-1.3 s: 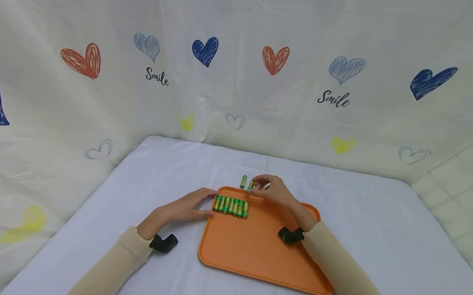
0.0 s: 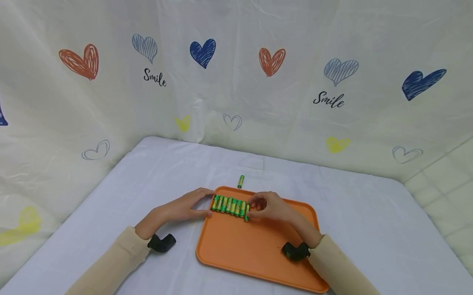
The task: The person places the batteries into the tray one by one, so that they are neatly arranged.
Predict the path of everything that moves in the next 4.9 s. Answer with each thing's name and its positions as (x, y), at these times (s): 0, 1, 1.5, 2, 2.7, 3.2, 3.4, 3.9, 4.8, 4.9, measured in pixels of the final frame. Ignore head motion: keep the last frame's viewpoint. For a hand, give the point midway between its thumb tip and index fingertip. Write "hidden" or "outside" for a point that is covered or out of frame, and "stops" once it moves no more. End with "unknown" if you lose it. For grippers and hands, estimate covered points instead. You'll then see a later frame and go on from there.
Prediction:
right hand: (254, 212) (253, 211) (253, 201) (251, 188) (248, 181) (247, 181) (247, 181) (248, 182) (256, 182) (256, 183)

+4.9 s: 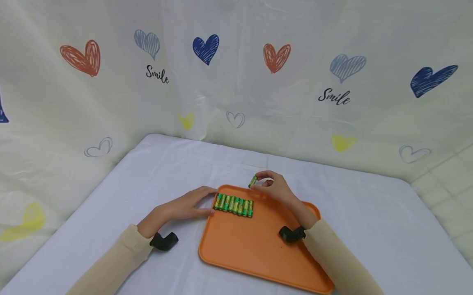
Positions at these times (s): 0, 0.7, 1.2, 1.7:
green and gold battery: (253, 181) (256, 194) (258, 206) (257, 211)
right hand: (260, 182) (264, 194) (265, 206) (263, 212)

